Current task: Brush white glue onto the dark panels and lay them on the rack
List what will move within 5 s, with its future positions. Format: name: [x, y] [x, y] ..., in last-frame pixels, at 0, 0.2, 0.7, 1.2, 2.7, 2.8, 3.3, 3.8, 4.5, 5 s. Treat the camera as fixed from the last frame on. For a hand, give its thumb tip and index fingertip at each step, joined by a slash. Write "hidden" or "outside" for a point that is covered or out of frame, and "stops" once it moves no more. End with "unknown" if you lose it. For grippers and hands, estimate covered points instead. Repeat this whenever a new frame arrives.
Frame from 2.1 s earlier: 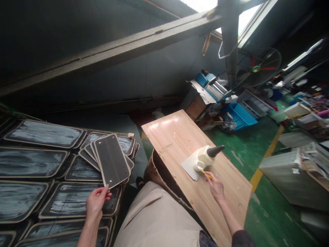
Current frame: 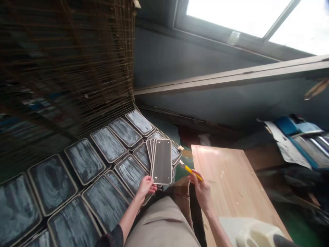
yellow-handled glue brush: [190, 171] [176, 150] [169, 143] [168, 174] [158, 157] [158, 167] [166, 156] [166, 149] [165, 178] [174, 169]
right hand: [195, 176]/[193, 171] [178, 154]/[177, 151] [171, 145]/[170, 144] [172, 173]/[169, 174] [162, 159]/[160, 159] [162, 169]/[159, 169] [170, 156]/[168, 156] [168, 152]/[166, 151] [170, 177]/[168, 177] [176, 169]/[175, 169]

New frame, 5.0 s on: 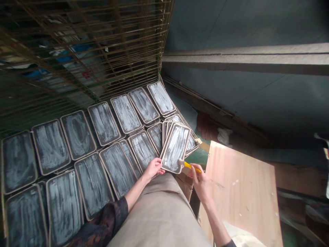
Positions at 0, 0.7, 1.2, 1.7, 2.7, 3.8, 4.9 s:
yellow-handled glue brush: [189, 166] [200, 155] hidden hidden [241, 189] [254, 238] [246, 197]
dark panel with tan border: [175, 148] [176, 149] [188, 148] [172, 152] [144, 155] stops
dark panel with tan border: hidden hidden hidden hidden [206, 172] [226, 194] [224, 192]
left hand: [165, 163]/[162, 163] [168, 164]/[167, 161] [179, 159]/[179, 155] [156, 166]/[157, 163] [151, 186]/[149, 189] [213, 188]/[213, 184] [209, 193]/[204, 194]
right hand: [192, 169]/[190, 166] [202, 161]/[199, 157] unknown

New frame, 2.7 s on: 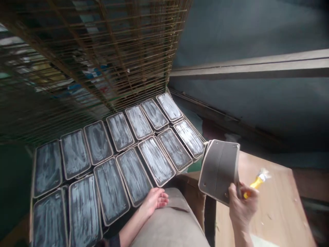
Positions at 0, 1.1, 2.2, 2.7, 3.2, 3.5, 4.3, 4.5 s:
yellow-handled glue brush: [257, 183] [281, 243] [265, 201] [247, 224] [270, 196] [253, 197] [238, 211] [251, 206]
dark panel with tan border: [220, 170] [243, 198] [241, 196] stops
left hand: [166, 189]/[164, 192] [228, 192]/[227, 187] [225, 198]/[219, 199] stops
right hand: [232, 184]/[241, 189] outside/[264, 232] [268, 206]/[262, 200] [258, 233]/[247, 224] [276, 202]/[268, 196] [259, 203]/[252, 197] [247, 221]/[239, 214] [265, 214]/[254, 209]

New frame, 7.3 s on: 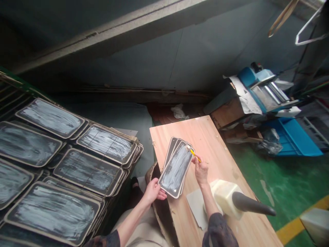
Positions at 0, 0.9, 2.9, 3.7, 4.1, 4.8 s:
yellow-handled glue brush: [194, 154] [189, 171] [192, 178] [235, 237] [227, 228] [225, 239]
dark panel with tan border: [176, 169] [177, 167] [85, 173] stops
dark panel with tan border: [175, 150] [175, 150] [175, 150] [175, 150] [180, 168] [179, 167]
left hand: [165, 181]/[161, 184] [162, 180]/[159, 182] [99, 196]/[92, 194] [151, 201]/[147, 206] [163, 187]/[160, 188] [166, 184]/[160, 188]
right hand: [196, 159]/[194, 155] [190, 177]/[189, 172] [204, 190]/[203, 185] outside/[243, 243] [232, 236]/[228, 227] outside/[228, 244]

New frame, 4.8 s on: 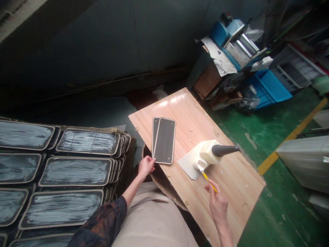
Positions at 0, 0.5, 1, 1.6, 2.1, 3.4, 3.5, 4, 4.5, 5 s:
yellow-handled glue brush: [207, 178] [211, 179] [210, 185] [182, 144] [174, 124] [167, 132] [167, 126] [161, 144] [167, 139] [167, 128]
right hand: [211, 187]/[210, 181] [219, 188]/[218, 187] [218, 194]/[216, 194] [192, 147]/[189, 144] [176, 127]/[175, 125] [171, 135]/[169, 133] [170, 129]/[169, 127] [164, 146]/[162, 145] [173, 138]/[172, 138] [169, 130]/[168, 129]

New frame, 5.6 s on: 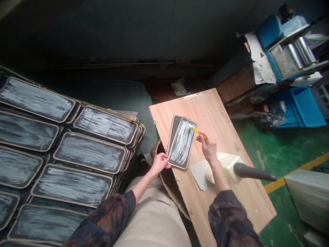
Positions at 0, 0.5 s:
yellow-handled glue brush: [197, 132] [182, 164]
right hand: [202, 136]/[199, 133] [188, 170]/[184, 165]

